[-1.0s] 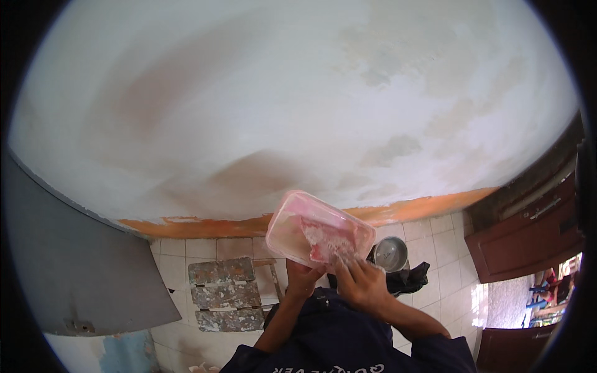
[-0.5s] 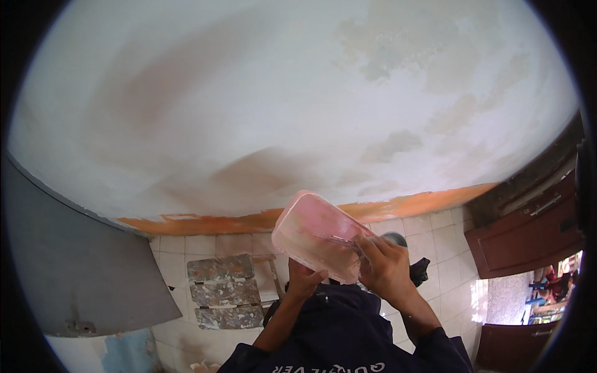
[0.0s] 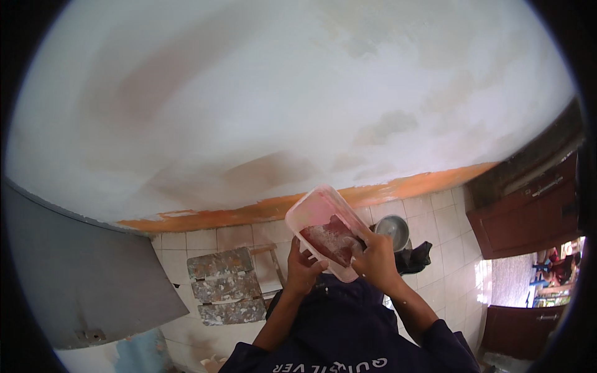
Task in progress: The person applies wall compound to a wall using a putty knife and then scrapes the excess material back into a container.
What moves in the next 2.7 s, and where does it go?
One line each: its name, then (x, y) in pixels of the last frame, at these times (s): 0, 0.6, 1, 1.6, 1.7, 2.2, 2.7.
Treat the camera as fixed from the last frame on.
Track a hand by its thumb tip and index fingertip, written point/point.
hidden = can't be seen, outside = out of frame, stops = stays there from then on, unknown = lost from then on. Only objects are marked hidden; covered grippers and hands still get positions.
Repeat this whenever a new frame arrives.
pink plastic container: (329, 231) (337, 239) (333, 230) (335, 215) (326, 216) (286, 217) (288, 220)
red plastic putty scraper: (332, 240) (350, 231) (372, 213) (486, 25) (406, 4) (474, 20) (475, 28)
left hand: (328, 262)/(307, 230) (326, 261)/(314, 237) (321, 247)/(317, 232) (318, 234)/(319, 223) (310, 234)/(314, 225) (274, 237)/(279, 228) (276, 238)/(280, 228)
right hand: (353, 243)/(353, 233) (373, 225)/(369, 223) (393, 219)/(385, 210) (482, 53)/(488, 45) (396, 47)/(396, 35) (451, 56)/(460, 46) (472, 63)/(480, 52)

